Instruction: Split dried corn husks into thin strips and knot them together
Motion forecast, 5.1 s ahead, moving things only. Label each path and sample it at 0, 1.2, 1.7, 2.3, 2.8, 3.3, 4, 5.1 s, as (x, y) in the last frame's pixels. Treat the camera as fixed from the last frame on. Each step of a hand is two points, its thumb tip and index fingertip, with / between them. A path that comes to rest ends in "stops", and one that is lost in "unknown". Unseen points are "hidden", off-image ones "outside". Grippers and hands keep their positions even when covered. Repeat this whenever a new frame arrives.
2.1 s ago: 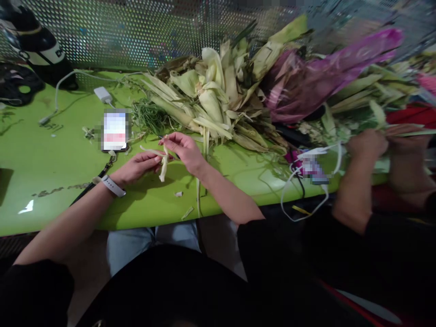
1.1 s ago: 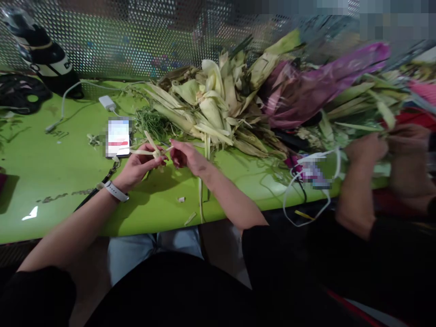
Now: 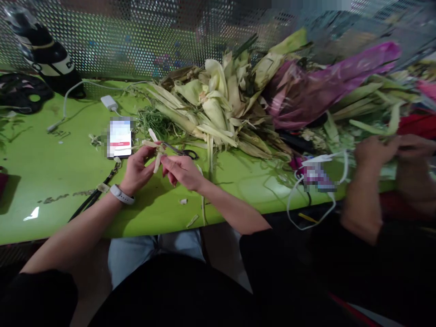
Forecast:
knotted corn husk strips: (160, 151) (153, 150) (150, 149) (164, 162) (168, 162) (168, 158) (167, 156) (169, 154)
left hand: (164, 161)/(163, 148) (158, 155)/(158, 145) (152, 150)/(155, 147) (166, 165)/(171, 173) (165, 160)/(175, 168) (170, 165)/(174, 158) (167, 162)/(169, 158) unknown
right hand: (162, 157)/(167, 174) (159, 161)/(159, 170) (164, 160)/(168, 168) (164, 154)/(164, 160) (170, 147)/(168, 152) (170, 147)/(167, 147) (179, 146)/(170, 146) (170, 151)/(171, 152)

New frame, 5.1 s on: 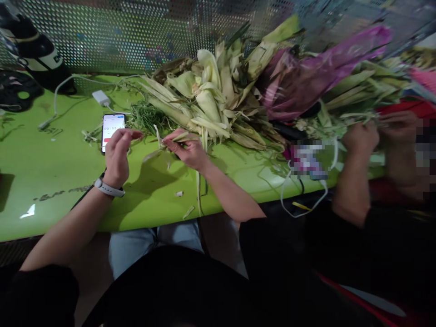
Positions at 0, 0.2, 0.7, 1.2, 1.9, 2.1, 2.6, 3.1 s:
knotted corn husk strips: (162, 147) (157, 145) (152, 136) (149, 143) (150, 143) (151, 144) (156, 155) (161, 172)
right hand: (163, 144)/(164, 145) (161, 148)/(159, 147) (168, 158)/(153, 148) (165, 159)/(154, 154) (156, 150)/(160, 159) (154, 150)/(159, 159) (173, 134)/(168, 139) (159, 150)/(155, 151)

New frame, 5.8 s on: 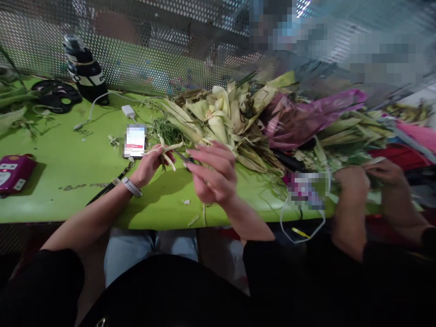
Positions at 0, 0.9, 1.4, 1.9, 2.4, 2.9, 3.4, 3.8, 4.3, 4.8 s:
knotted corn husk strips: (165, 151) (175, 160) (175, 156) (175, 162) (174, 163) (177, 161) (177, 161) (175, 154) (176, 158) (174, 160)
left hand: (162, 148)/(169, 152) (173, 157)/(175, 168) (177, 164)/(174, 166) (178, 168)/(172, 170) (178, 168)/(169, 172) (181, 171)/(172, 166) (181, 166)/(178, 163) (180, 161)/(177, 157) (179, 163)/(178, 164) (177, 157)/(175, 165)
right hand: (186, 178)/(174, 173) (180, 157)/(178, 158) (182, 155)/(183, 153) (177, 160)/(179, 161) (180, 160)/(183, 160) (180, 155)/(182, 157) (182, 154)/(181, 152) (181, 157)/(180, 155) (180, 156)/(181, 158) (184, 151)/(182, 155)

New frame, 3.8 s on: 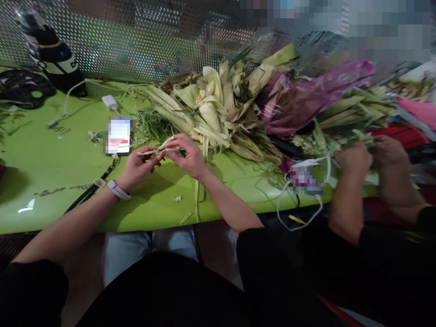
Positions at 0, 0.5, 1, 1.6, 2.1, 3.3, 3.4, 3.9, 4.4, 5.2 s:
knotted corn husk strips: (159, 150) (161, 154) (159, 156) (146, 145) (134, 140) (153, 153) (154, 153) (155, 158) (150, 157) (142, 162)
narrow green corn husk piece: hidden hidden hidden (209, 155) (209, 155) (192, 143) (192, 143) (186, 130) (178, 134) (145, 146)
left hand: (165, 157)/(163, 152) (164, 159)/(164, 160) (161, 153)/(161, 162) (151, 142)/(152, 151) (138, 128)/(140, 139) (159, 151)/(158, 159) (160, 153)/(158, 161) (161, 155)/(153, 170) (160, 160)/(151, 163) (153, 148)/(152, 142)
right hand: (165, 152)/(165, 150) (164, 152)/(167, 154) (168, 145)/(168, 150) (183, 130)/(179, 136) (193, 125)/(192, 135) (185, 143)/(189, 142) (187, 139)/(189, 139) (180, 136)/(177, 134) (173, 141)/(174, 143) (161, 163)/(166, 164)

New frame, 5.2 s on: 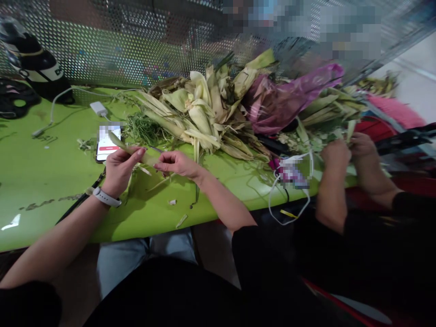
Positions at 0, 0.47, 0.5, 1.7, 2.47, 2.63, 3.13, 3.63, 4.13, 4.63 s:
black-handled scissors: (163, 153) (163, 153) (163, 153) (163, 153) (203, 163) (250, 157) (246, 135) (228, 112) (226, 117) (251, 106)
narrow green corn husk piece: (136, 153) (139, 149) (139, 148) (162, 145) (161, 158) stops
broad pale corn husk piece: hidden hidden hidden hidden hidden hidden hidden hidden (173, 115) (178, 131)
left hand: (145, 154)/(144, 148) (143, 153)/(143, 148) (142, 152)/(142, 146) (127, 141)/(130, 141) (163, 140)/(163, 141) (178, 129)/(178, 132) (193, 121)/(190, 124) (176, 97)/(175, 101) (168, 109)/(164, 107) (166, 138)/(169, 131)
right hand: (153, 169)/(159, 169) (155, 165)/(158, 166) (155, 165)/(158, 166) (174, 141)/(172, 143) (208, 169)/(208, 163) (236, 165)/(235, 157) (230, 143)/(228, 144) (215, 114)/(212, 121) (214, 118)/(211, 125) (234, 118)/(223, 121)

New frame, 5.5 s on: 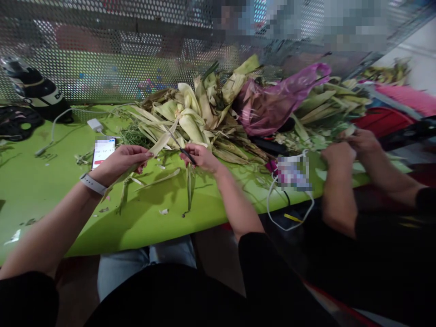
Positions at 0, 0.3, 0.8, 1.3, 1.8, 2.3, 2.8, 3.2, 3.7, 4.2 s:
black-handled scissors: (183, 151) (181, 156) (180, 155) (180, 155) (177, 160) (178, 160) (180, 151) (172, 164) (172, 155) (174, 150)
broad pale corn husk piece: (161, 144) (156, 148) (157, 148) (155, 149) (151, 155) (152, 156) (141, 146) (110, 133) (124, 146) (126, 148)
left hand: (154, 157)/(152, 160) (148, 160)/(148, 162) (149, 160)/(149, 163) (149, 159)/(149, 162) (146, 166)/(146, 168) (145, 168)/(146, 169) (140, 156)/(140, 156) (124, 135)/(123, 137) (131, 144)/(133, 143) (133, 147)/(132, 145)
right hand: (178, 159)/(184, 158) (176, 166)/(182, 162) (176, 166)/(183, 162) (177, 165)/(183, 162) (172, 170)/(180, 164) (175, 169)/(182, 164) (177, 158)/(182, 158) (175, 172)/(175, 175) (168, 159)/(171, 164) (168, 157)/(173, 160)

